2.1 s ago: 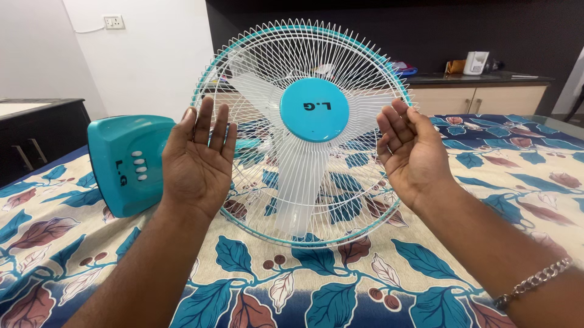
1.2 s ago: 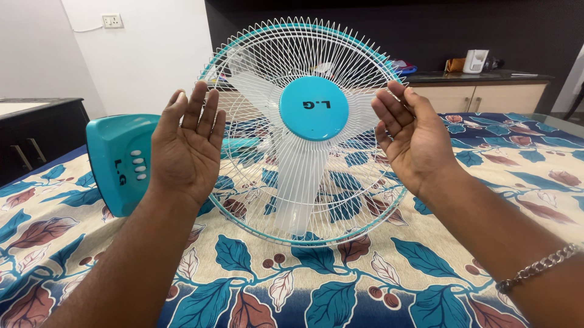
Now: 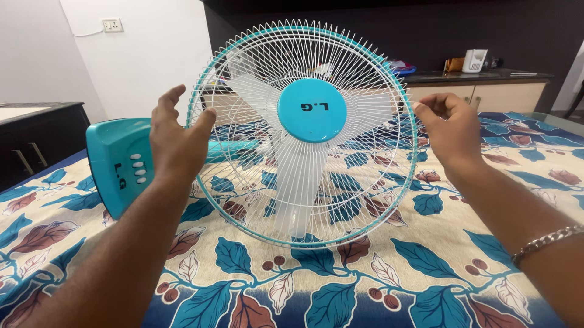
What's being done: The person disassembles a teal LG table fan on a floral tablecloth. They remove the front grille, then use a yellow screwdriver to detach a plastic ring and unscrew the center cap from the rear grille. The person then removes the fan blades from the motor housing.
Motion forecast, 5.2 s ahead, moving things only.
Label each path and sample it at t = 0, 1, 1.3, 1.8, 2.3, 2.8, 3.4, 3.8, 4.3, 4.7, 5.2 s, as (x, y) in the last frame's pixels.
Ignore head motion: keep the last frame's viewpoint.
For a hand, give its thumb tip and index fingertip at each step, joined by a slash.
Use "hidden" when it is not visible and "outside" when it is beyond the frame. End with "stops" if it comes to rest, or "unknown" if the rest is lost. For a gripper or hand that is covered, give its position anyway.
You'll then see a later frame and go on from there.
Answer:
teal table fan body with blades and rear grille: (269, 140) (267, 139) (270, 141) (280, 139) (271, 141) (265, 143) (243, 144) (224, 148) (221, 148) (218, 149) (219, 144)
white wire front grille with teal LG cap: (311, 114) (311, 113) (325, 105) (352, 100) (320, 120) (313, 121) (289, 121) (264, 123) (264, 126) (260, 139) (258, 139)
teal plastic ring: (303, 136) (302, 134) (309, 116) (334, 115) (310, 143) (304, 142) (278, 141) (256, 142) (252, 145) (252, 161) (251, 163)
left hand: (211, 114)/(181, 90) (226, 124)/(183, 115) (233, 114)/(186, 99) (257, 97)/(214, 79) (231, 123)/(194, 113) (222, 125)/(192, 114) (198, 129)/(166, 116) (174, 137)/(139, 126) (173, 139)/(131, 134) (160, 144)/(118, 139) (153, 143)/(128, 147)
right hand: (416, 106)/(419, 106) (404, 120)/(413, 115) (418, 116)/(435, 106) (449, 115)/(451, 116) (414, 135)/(418, 129) (405, 136)/(418, 128) (378, 130)/(381, 123) (350, 127)/(356, 120) (358, 131)/(357, 126) (356, 146)/(359, 148) (353, 163)/(358, 157)

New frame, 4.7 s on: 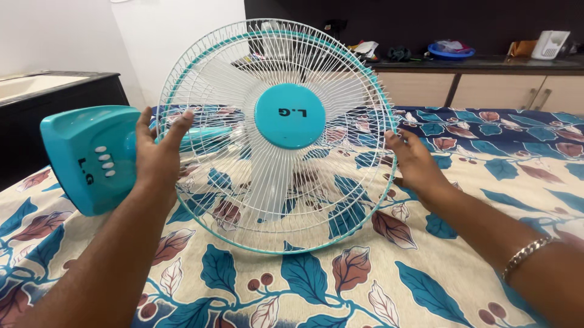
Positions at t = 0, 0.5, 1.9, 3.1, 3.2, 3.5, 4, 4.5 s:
teal table fan body with blades and rear grille: (245, 128) (246, 123) (253, 115) (253, 115) (253, 115) (253, 115) (255, 119) (255, 114)
white wire front grille with teal LG cap: (288, 119) (284, 120) (448, 106) (485, 202) (487, 203) (505, 203) stops
teal plastic ring: (278, 142) (276, 145) (470, 38) (515, 206) stops
left hand: (187, 119)/(148, 111) (181, 117)/(157, 119) (322, 106)/(289, 25) (144, 108)/(116, 107) (131, 130)/(121, 138) (149, 133)/(158, 150) (152, 119)/(176, 137) (149, 111)/(162, 121)
right hand: (390, 134)/(392, 136) (386, 152)/(390, 145) (567, 133)/(518, 133) outside outside (493, 116)/(509, 118) (372, 132)/(380, 140) (374, 131)/(372, 136)

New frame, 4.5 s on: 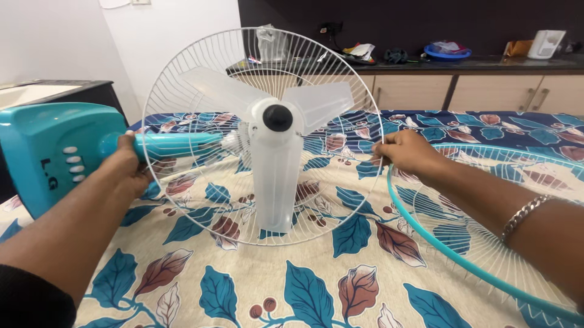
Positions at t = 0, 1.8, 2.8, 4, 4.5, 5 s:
teal table fan body with blades and rear grille: (246, 135) (231, 165) stops
right hand: (375, 149)/(373, 153) outside outside outside outside (394, 158)/(401, 153)

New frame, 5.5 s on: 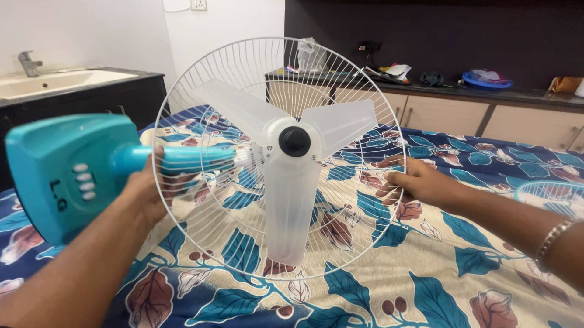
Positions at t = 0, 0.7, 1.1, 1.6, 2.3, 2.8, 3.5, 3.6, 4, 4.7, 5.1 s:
teal table fan body with blades and rear grille: (263, 157) (248, 127) (248, 134) (241, 131) stops
white wire front grille with teal LG cap: (557, 200) (557, 200) (557, 200) (557, 200) outside outside (487, 249) (487, 252) (490, 253) (492, 247) (488, 242)
teal plastic ring: (552, 199) (552, 199) (552, 199) (552, 199) outside outside (502, 256) (502, 261) (520, 269) (529, 260) (564, 239)
left hand: (155, 147)/(182, 158) (156, 120)/(189, 134) (143, 132)/(180, 138) (186, 134)/(148, 130) (486, 232)/(456, 215) (425, 197)/(408, 197) (356, 220)/(352, 226) (357, 215)/(352, 221) (358, 215)/(354, 217) (366, 198)/(357, 187) (403, 200)/(371, 177)
right hand: (386, 172)/(380, 168) (356, 144)/(354, 138) (360, 143)/(363, 145) (480, 186)/(507, 178) outside outside/(540, 303) outside outside outside outside outside

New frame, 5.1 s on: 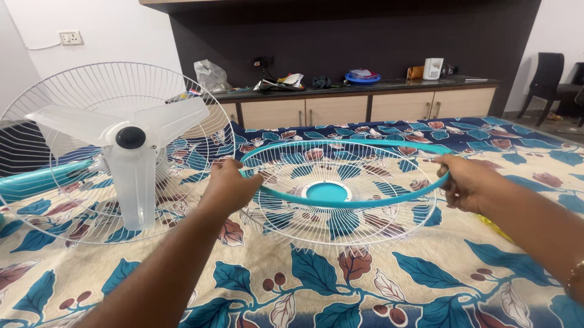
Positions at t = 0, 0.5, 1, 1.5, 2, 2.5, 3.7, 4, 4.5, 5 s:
white wire front grille with teal LG cap: (327, 193) (332, 191) (327, 159) (323, 139) (328, 147) stops
teal plastic ring: (345, 173) (360, 172) (489, 77) (494, 86) (330, 141) (296, 169) (311, 155) (303, 172) (316, 125) (258, 99)
yellow screwdriver: (493, 227) (493, 227) (493, 227) (493, 227) (493, 227) (493, 227) (487, 218) (470, 207) (298, 218) (297, 229)
left hand: (258, 177)/(235, 165) (256, 199)/(264, 212) (279, 166)/(284, 176) (286, 172)/(287, 168) (274, 136)/(265, 129) (316, 211)/(321, 205) (293, 215)/(298, 200) (275, 226)/(277, 213) (270, 217)/(268, 204) (267, 216)/(267, 206)
right hand: (435, 158)/(440, 170) (461, 143)/(461, 152) (507, 145)/(511, 141) (471, 147)/(473, 150) (352, 157)/(340, 172) (268, 251)/(273, 260) (486, 227)/(502, 225) (467, 215)/(477, 212) (304, 220)/(298, 224) (302, 228)/(300, 225)

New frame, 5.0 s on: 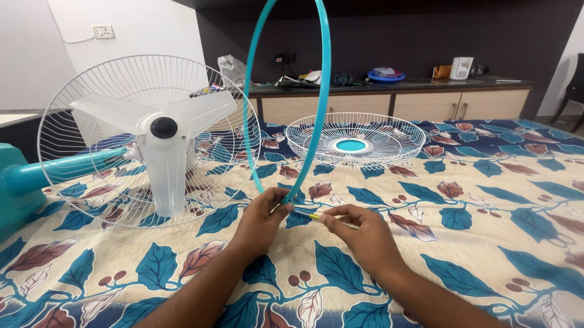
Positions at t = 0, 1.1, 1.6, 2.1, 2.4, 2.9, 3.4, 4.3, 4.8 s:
teal plastic ring: (287, 91) (338, 156) (339, 159) (332, 165) (331, 165) (333, 163) (333, 163) (325, 159) (319, 160)
yellow screwdriver: (321, 219) (331, 217) (333, 216) (342, 213) (345, 205) (342, 210) (344, 208) (335, 199) (337, 206)
left hand: (291, 205)/(291, 196) (297, 215)/(306, 205) (299, 216)/(308, 205) (306, 218)/(314, 205) (308, 221)/(311, 202) (303, 219)/(307, 203) (308, 218)/(305, 202) (304, 210)/(305, 193) (306, 215)/(304, 200)
right hand: (326, 218)/(324, 216) (331, 215)/(332, 222) (330, 214)/(334, 221) (346, 202)/(350, 212) (347, 206)/(352, 203) (354, 208)/(353, 207) (347, 210)/(345, 210) (337, 204)/(344, 197) (344, 202)/(345, 204)

